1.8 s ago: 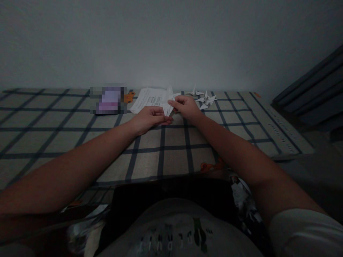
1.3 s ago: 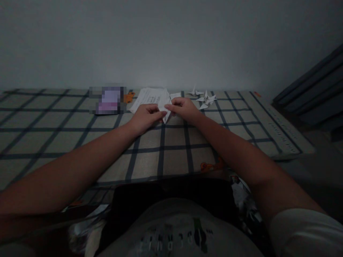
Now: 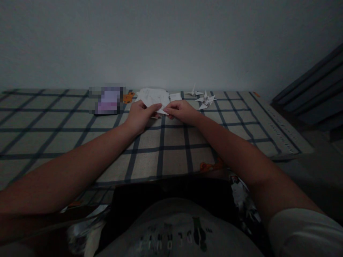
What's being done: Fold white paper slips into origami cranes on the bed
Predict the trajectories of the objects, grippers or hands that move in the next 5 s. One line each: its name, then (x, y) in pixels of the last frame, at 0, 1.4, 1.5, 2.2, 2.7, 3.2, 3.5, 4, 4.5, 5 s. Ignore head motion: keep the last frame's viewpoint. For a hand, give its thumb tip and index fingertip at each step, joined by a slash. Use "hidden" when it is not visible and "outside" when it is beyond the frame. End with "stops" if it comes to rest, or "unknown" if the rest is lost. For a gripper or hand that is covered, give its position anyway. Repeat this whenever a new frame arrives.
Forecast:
right hand: (162, 110)/(167, 115) (167, 110)/(162, 109) (167, 111)/(161, 109) (164, 108)/(163, 100) (163, 111)/(165, 110) (162, 114)/(162, 109) (163, 112)/(163, 111) (165, 108)/(166, 109) (165, 106)/(165, 107) (163, 107)/(167, 103)

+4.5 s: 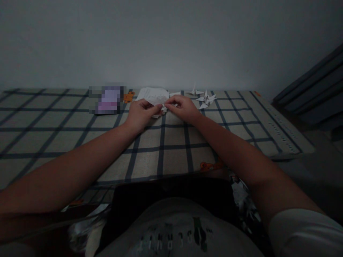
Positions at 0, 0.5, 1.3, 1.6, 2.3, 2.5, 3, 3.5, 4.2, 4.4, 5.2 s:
partly folded white paper crane: (159, 102) (158, 102) (158, 101) (158, 101) (155, 100) (154, 100) (151, 99) (150, 100) (151, 101) (150, 101) (150, 104)
left hand: (164, 106)/(160, 107) (162, 107)/(161, 104) (162, 106)/(159, 103) (164, 107)/(161, 102) (162, 105)/(158, 102) (162, 105)/(158, 101) (161, 104)/(157, 101) (163, 105)/(160, 102) (164, 106)/(160, 101) (163, 105)/(159, 101) (165, 109)/(157, 105)

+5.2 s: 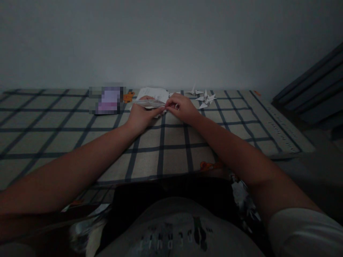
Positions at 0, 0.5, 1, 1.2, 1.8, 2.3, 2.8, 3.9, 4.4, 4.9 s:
partly folded white paper crane: (150, 104) (147, 101) (147, 100) (148, 100) (148, 99) (149, 100) (155, 104) (163, 105) (161, 103) (165, 104)
left hand: (164, 109)/(157, 105) (161, 106)/(152, 102) (162, 106)/(154, 102) (162, 107)/(154, 102) (163, 106)/(156, 103) (164, 106)/(160, 102) (168, 112)/(165, 104) (164, 102)/(158, 110) (152, 92)/(158, 105) (162, 100)/(160, 106)

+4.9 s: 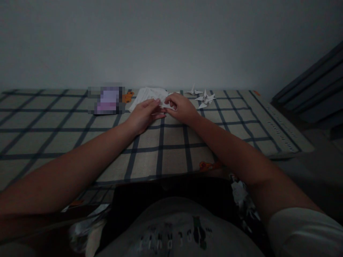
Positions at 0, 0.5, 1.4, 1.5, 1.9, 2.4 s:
right hand: (166, 109)/(165, 105) (165, 106)/(164, 98) (165, 114)/(163, 110) (166, 114)/(164, 111) (166, 109)/(167, 109) (166, 109)/(167, 109)

